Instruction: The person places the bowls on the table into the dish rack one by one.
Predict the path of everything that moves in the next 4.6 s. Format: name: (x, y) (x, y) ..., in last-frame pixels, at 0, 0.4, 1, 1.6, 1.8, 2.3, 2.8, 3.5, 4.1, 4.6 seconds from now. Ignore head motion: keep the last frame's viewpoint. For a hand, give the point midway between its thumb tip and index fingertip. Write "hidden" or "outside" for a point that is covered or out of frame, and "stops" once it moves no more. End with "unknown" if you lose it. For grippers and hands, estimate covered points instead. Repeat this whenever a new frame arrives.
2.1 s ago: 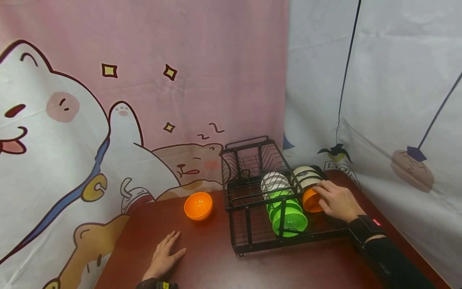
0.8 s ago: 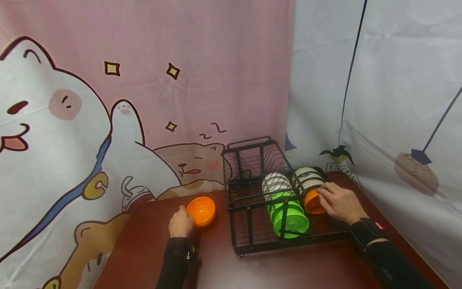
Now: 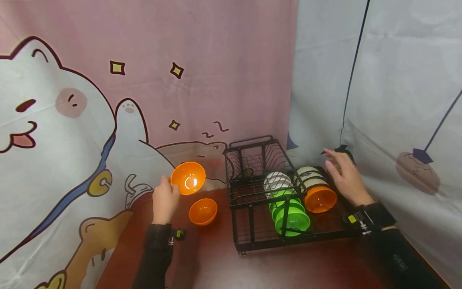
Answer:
orange plastic bowl: (188, 178) (191, 168) (204, 161) (255, 166) (256, 168) (266, 163) (308, 156) (323, 165) (323, 191) (320, 201)
left hand: (170, 185) (171, 174) (186, 165) (234, 166) (235, 168) (239, 169) (209, 188) (185, 236) stops
right hand: (327, 159) (330, 141) (314, 137) (258, 157) (262, 158) (272, 153) (313, 147) (330, 157) (332, 181) (324, 199)

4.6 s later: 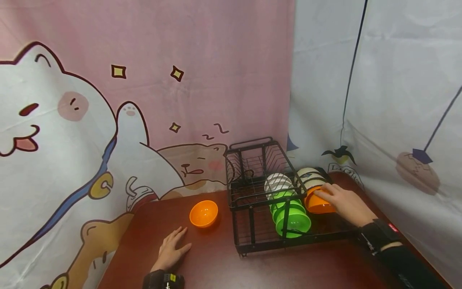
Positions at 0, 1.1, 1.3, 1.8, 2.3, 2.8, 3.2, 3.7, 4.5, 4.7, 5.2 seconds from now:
orange plastic bowl: (204, 214) (204, 214) (204, 214) (204, 214) (203, 214) (181, 176) (182, 173) (217, 158) (251, 163) (257, 162) (301, 151)
left hand: (187, 240) (188, 239) (188, 239) (184, 228) (189, 220) (163, 182) (165, 175) (199, 159) (234, 163) (236, 165) (208, 200)
right hand: (324, 200) (321, 202) (322, 201) (324, 199) (321, 183) (332, 140) (332, 142) (282, 131) (257, 152) (264, 150) (306, 142)

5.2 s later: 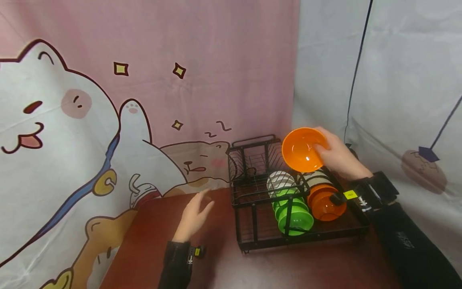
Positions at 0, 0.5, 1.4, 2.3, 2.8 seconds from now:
orange plastic bowl: (305, 149) (319, 160) (334, 205) (329, 211) (330, 213)
left hand: (211, 198) (204, 235) stops
right hand: (310, 140) (326, 150) (343, 197) (334, 214) (332, 209)

